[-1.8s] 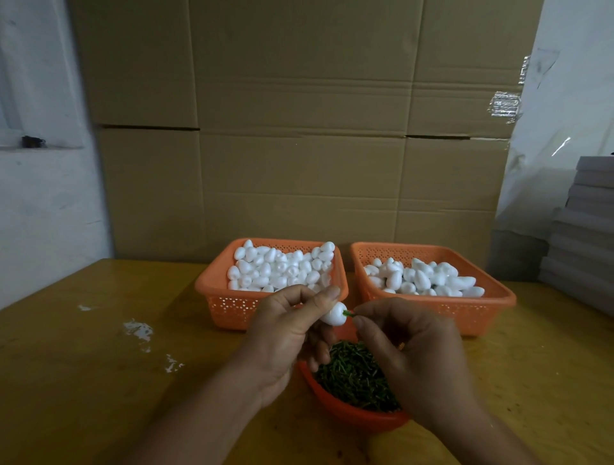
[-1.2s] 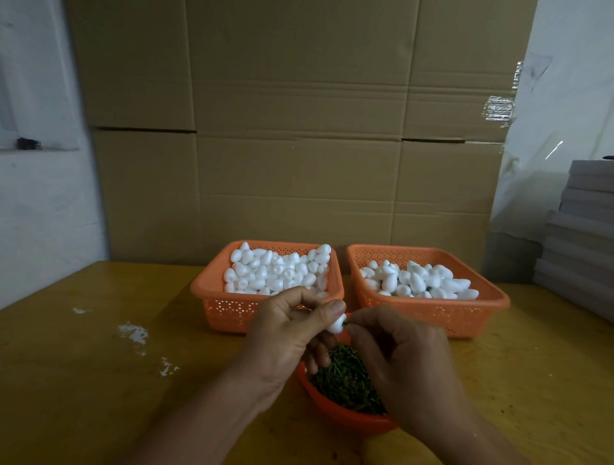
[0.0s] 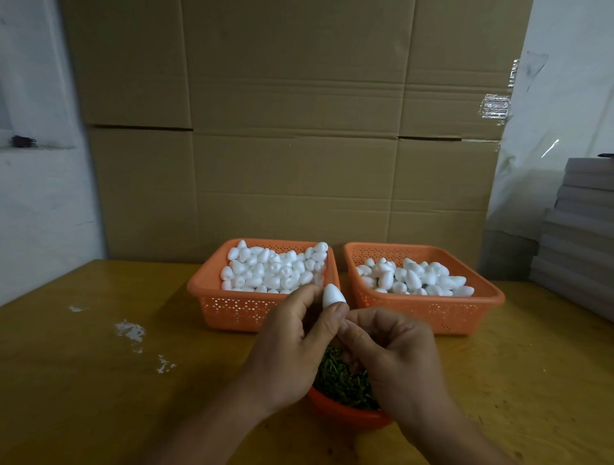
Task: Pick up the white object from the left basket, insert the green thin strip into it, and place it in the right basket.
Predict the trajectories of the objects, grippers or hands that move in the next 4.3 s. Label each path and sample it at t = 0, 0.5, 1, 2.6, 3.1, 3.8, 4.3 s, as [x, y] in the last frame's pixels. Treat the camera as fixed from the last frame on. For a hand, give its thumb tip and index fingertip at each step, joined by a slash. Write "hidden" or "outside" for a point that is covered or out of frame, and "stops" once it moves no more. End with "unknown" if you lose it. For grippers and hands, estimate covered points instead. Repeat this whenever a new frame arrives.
white foam bud: [333, 298] [359, 276] [417, 261] hidden hidden hidden hidden
left hand: [349, 304]/[350, 316] [320, 287]/[348, 283] [325, 299]/[348, 304] [262, 285]/[255, 281] [253, 293]/[238, 290] [268, 290]/[268, 250] [262, 274]/[263, 265]
right hand: [342, 323]/[333, 328] [361, 295]/[358, 303] [427, 268]/[425, 282] [365, 327]/[356, 308] [362, 330]/[352, 309] stops

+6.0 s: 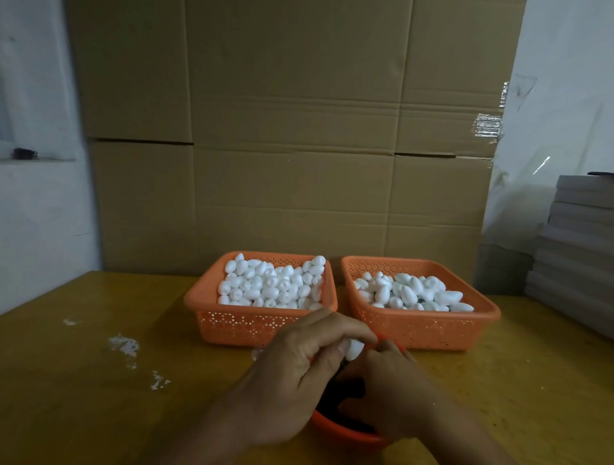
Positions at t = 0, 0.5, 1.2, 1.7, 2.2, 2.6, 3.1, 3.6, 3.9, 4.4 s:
white foam bud: [352, 349] [338, 325] [327, 314] [317, 314] [316, 316] [320, 321] [325, 326] [327, 323] [328, 316] [326, 313]
left hand: [352, 335]/[378, 332] [349, 343]/[354, 310] [331, 313]/[346, 302] [312, 302]/[325, 317] [312, 299]/[323, 318] [318, 303]/[325, 327] [329, 315]/[332, 327] [332, 319]/[337, 324] [331, 324]/[339, 316] [336, 313]/[336, 337]
right hand: [337, 400]/[331, 386] [341, 391]/[332, 377] [337, 392]/[340, 389] [342, 347]/[339, 349] [341, 335]/[329, 332] [340, 338]/[328, 336] [338, 339]/[330, 339] [336, 340]/[333, 347] [336, 339]/[329, 347] [331, 338]/[323, 339]

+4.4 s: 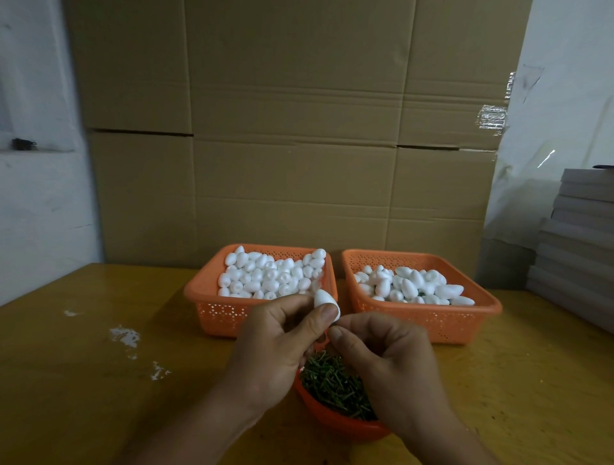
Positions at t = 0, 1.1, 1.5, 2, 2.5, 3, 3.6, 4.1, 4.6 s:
white foam bud: [326, 305] [332, 301] [409, 257] [429, 269] hidden hidden hidden hidden hidden
left hand: [336, 305]/[336, 328] [337, 311]/[348, 306] [344, 328]/[345, 338] [350, 339]/[351, 354] [354, 343]/[356, 348] [355, 344]/[356, 348] [352, 343]/[354, 349] [340, 335]/[336, 344] [311, 305]/[313, 307]
right hand: [330, 330]/[322, 330] [335, 325]/[328, 331] [409, 272]/[406, 273] [431, 269]/[436, 279] [438, 281]/[442, 294] [418, 285]/[410, 301] [393, 307]/[377, 297] [381, 329]/[362, 317] [368, 351]/[345, 336]

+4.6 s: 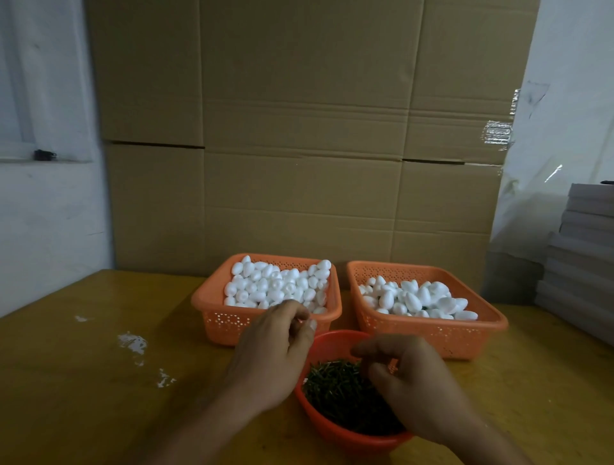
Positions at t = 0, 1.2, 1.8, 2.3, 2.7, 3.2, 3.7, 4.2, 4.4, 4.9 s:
white foam bud: hidden hidden hidden hidden [315, 290] [334, 333] [349, 353] [347, 348] [345, 349] [322, 334]
left hand: [316, 317]/[318, 319] [271, 316]/[268, 300] [278, 310]/[278, 279] [284, 298]/[298, 293] [314, 295]/[319, 287] [331, 344]/[347, 316] [353, 373]/[366, 334] [354, 352]/[360, 344] [349, 347]/[344, 332] [319, 315]/[337, 326]
right hand: [371, 364]/[349, 348] [354, 380]/[340, 370] [352, 384]/[336, 370] [352, 384]/[337, 374] [351, 383]/[335, 373] [356, 378]/[343, 368] [337, 395]/[352, 374] [349, 381]/[355, 376] [349, 385]/[358, 377] [362, 325]/[371, 361]

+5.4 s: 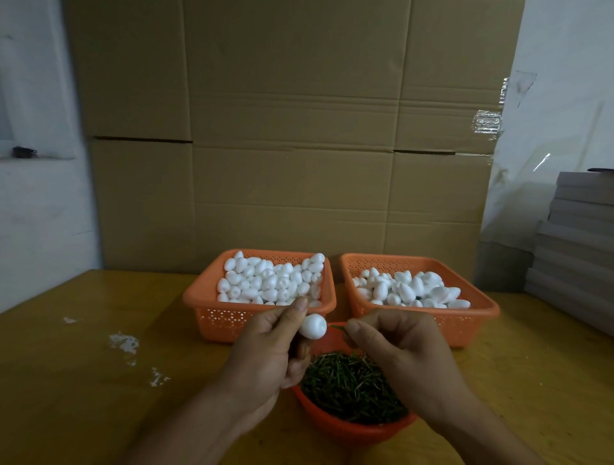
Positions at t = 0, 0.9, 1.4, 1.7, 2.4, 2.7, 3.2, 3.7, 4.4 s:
white foam bud: [313, 326] [314, 330] [317, 328] [324, 318] [324, 313] [323, 313] [334, 308] [407, 271] hidden
thin green stem: [339, 327] [328, 333] hidden hidden hidden hidden hidden hidden hidden
left hand: [306, 300]/[327, 322] [309, 301]/[328, 329] [315, 305]/[323, 338] [328, 330]/[338, 317] [329, 319]/[338, 317] [332, 317]/[339, 323] [329, 320]/[344, 309] [343, 340]/[343, 319] [345, 344]/[347, 323]
right hand: [350, 326]/[345, 345] [331, 342]/[332, 338] [327, 345]/[324, 335] [333, 335]/[329, 334] [332, 337]/[322, 331] [329, 338]/[320, 338] [337, 329]/[331, 335] [417, 283]/[410, 289] [428, 288]/[422, 302]

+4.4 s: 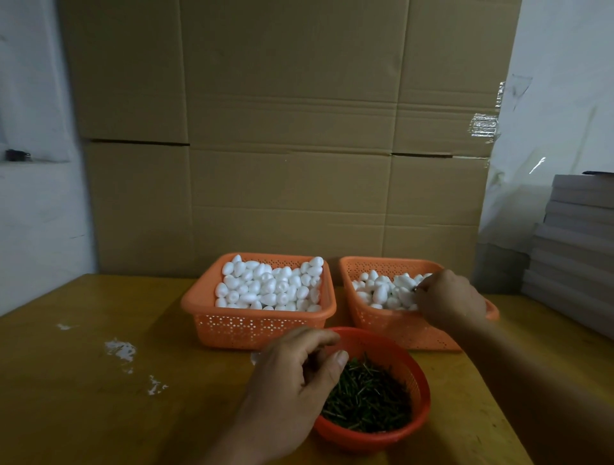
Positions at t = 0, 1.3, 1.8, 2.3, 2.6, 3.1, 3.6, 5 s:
white foam bud: hidden hidden hidden hidden hidden hidden [296, 276] [344, 330]
left hand: [348, 351]/[348, 329] [268, 291]/[266, 291] unknown
right hand: [428, 291]/[422, 305] [356, 369]/[331, 347] [360, 369]/[335, 341] [358, 374]/[343, 353] [358, 372]/[345, 357] [355, 374]/[346, 361] [354, 377]/[341, 365] [338, 399]/[355, 397]

